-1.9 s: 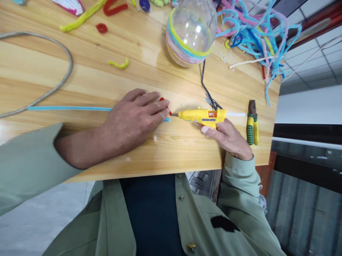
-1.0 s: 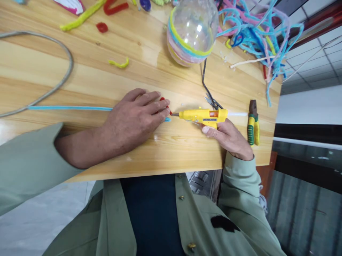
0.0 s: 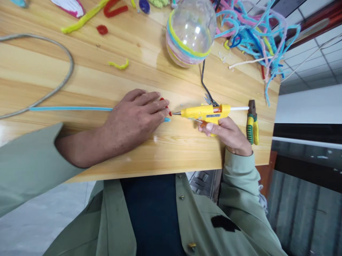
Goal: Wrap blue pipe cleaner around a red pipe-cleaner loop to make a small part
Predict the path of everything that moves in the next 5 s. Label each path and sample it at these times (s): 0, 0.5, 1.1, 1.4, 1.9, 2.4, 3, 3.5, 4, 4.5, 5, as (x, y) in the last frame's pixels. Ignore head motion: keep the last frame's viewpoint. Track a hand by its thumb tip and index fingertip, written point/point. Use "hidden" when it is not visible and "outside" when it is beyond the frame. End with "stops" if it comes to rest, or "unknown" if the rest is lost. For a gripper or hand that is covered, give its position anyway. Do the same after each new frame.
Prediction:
yellow hot glue gun: (208, 114) (218, 111) (306, 91) (299, 91) (261, 92) stops
long blue pipe cleaner: (99, 109) (99, 109) (99, 109) (99, 109) (99, 109) (97, 108) (188, 62) (267, 30) (224, 106) (245, 110) (246, 111)
red pipe-cleaner loop: (167, 107) (167, 108) (166, 109) (166, 109) (166, 110) (168, 111) (183, 71) hidden (283, 18) (281, 23) (265, 31)
left hand: (161, 113)/(168, 117) (163, 114)/(165, 117) (161, 117)/(159, 119) (160, 116)/(159, 117) (161, 118)/(159, 119) (165, 116)/(162, 119) (191, 52)/(174, 63) (274, 42)/(231, 53) (274, 64)/(233, 76) unknown
right hand: (203, 126)/(201, 132) (226, 123)/(212, 127) (314, 96)/(294, 97) (303, 94)/(300, 94) (268, 98)/(270, 99) (210, 106)/(207, 103) (198, 88)/(192, 88) unknown

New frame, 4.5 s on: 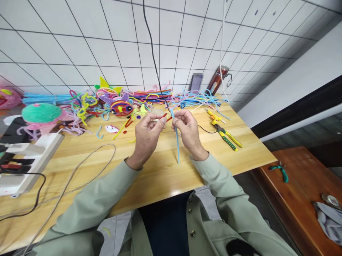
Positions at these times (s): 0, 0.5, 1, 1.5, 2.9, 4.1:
long blue pipe cleaner: (177, 135) (180, 135) (180, 139) (182, 146) (171, 117) (171, 119)

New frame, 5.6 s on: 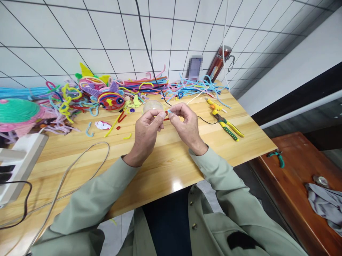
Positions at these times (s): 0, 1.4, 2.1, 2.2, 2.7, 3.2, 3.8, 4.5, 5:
pliers with green and yellow handles: (226, 125) (226, 125) (226, 125) (226, 125) (226, 125) (225, 125) (252, 126) (170, 128) (170, 133)
long blue pipe cleaner: (169, 112) (169, 112) (180, 126) (179, 126) (174, 136) (169, 144) (165, 159) (148, 160) (146, 161)
red pipe-cleaner loop: (166, 116) (166, 117) (166, 113) (164, 113) (157, 115) (160, 114) (160, 128) (141, 129) (140, 132)
left hand: (168, 112)/(165, 116) (168, 112)/(166, 116) (167, 112)/(164, 116) (172, 118)/(168, 118) (174, 118)/(169, 122) (174, 122)/(170, 124) (172, 135)/(167, 137) (154, 135)/(151, 138) (151, 136)/(149, 140)
right hand: (168, 114)/(168, 113) (167, 112)/(170, 115) (171, 109)/(174, 110) (171, 109)/(174, 110) (171, 114)/(172, 113) (221, 131)/(225, 125) (245, 124)/(248, 130) (175, 139)/(175, 139) (176, 141)/(171, 133)

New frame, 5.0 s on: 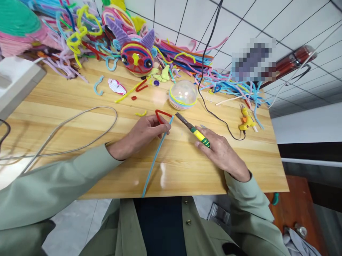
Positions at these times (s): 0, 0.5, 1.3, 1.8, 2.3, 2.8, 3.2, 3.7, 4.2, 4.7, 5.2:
pliers with green and yellow handles: (196, 132) (193, 134) (192, 135) (192, 136) (191, 137) (192, 136) (192, 135) (192, 136) (187, 137) (183, 141) (192, 156)
long blue pipe cleaner: (156, 154) (154, 157) (154, 158) (155, 158) (155, 159) (155, 159) (150, 155) (149, 155) (149, 151) (150, 152) (163, 150)
red pipe-cleaner loop: (162, 116) (162, 117) (162, 117) (162, 120) (161, 120) (161, 118) (161, 114) (160, 113) (157, 111) (159, 112) (170, 107)
left hand: (174, 127)/(167, 130) (174, 128)/(168, 131) (174, 129)/(168, 129) (173, 118)/(166, 120) (172, 119)/(166, 122) (176, 124)/(168, 124) (176, 123)/(168, 125) (176, 120)/(168, 124) (173, 116)/(165, 121) (174, 118)/(167, 122) (188, 117)/(177, 118)
right hand: (195, 142)/(191, 129) (193, 143)/(188, 132) (193, 143)/(188, 134) (193, 144)/(187, 134) (192, 144)/(187, 136) (191, 143)/(187, 135) (191, 144)/(187, 135) (191, 145)/(187, 134) (189, 146)/(191, 131) (184, 142)/(186, 133) (174, 129)/(177, 128)

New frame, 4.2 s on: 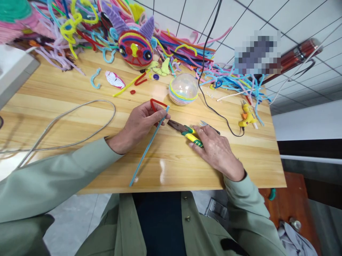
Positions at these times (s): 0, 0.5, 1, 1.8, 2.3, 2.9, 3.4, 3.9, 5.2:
long blue pipe cleaner: (149, 146) (150, 147) (163, 145) (181, 145) (179, 116) (179, 120) (178, 122) stops
red pipe-cleaner loop: (157, 105) (159, 106) (170, 99) (170, 103) (173, 121) (173, 124) (174, 127) (172, 129) (174, 133)
left hand: (173, 110)/(165, 115) (174, 112)/(167, 117) (189, 110)/(178, 112) (186, 113)/(177, 111) (181, 116)/(171, 106) (180, 119)/(170, 114) (183, 123)/(173, 118) (181, 122)/(171, 117) (184, 127)/(173, 125)
right hand: (189, 142)/(191, 127) (184, 137)/(186, 128) (175, 123)/(177, 123) (185, 117)/(181, 111) (184, 121)/(175, 120) (183, 124)/(178, 124) (178, 123)/(176, 125) (179, 123)/(177, 125) (179, 125)/(179, 128)

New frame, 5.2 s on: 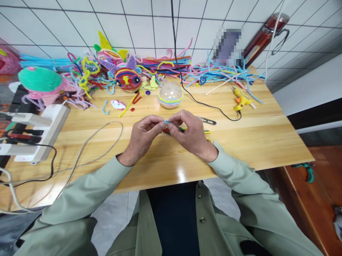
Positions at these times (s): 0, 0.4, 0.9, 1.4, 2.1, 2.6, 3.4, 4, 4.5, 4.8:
red pipe-cleaner loop: (166, 130) (166, 131) (167, 132) (166, 132) (166, 132) (163, 133) (165, 133) (159, 128) (158, 128) (164, 134)
left hand: (170, 123)/(165, 124) (171, 123)/(166, 125) (170, 125)/(166, 127) (170, 126)/(167, 127) (169, 124)/(164, 125) (169, 123)/(164, 126) (168, 121)/(165, 126) (161, 117)/(158, 122) (173, 128)/(167, 128) (171, 127)/(166, 131)
right hand: (168, 123)/(169, 126) (170, 124)/(170, 128) (171, 125)/(172, 130) (171, 126)/(171, 130) (168, 126)/(170, 129) (166, 127)/(169, 130) (169, 127)/(172, 129) (171, 128)/(169, 128) (176, 125)/(172, 127) (174, 122)/(170, 125)

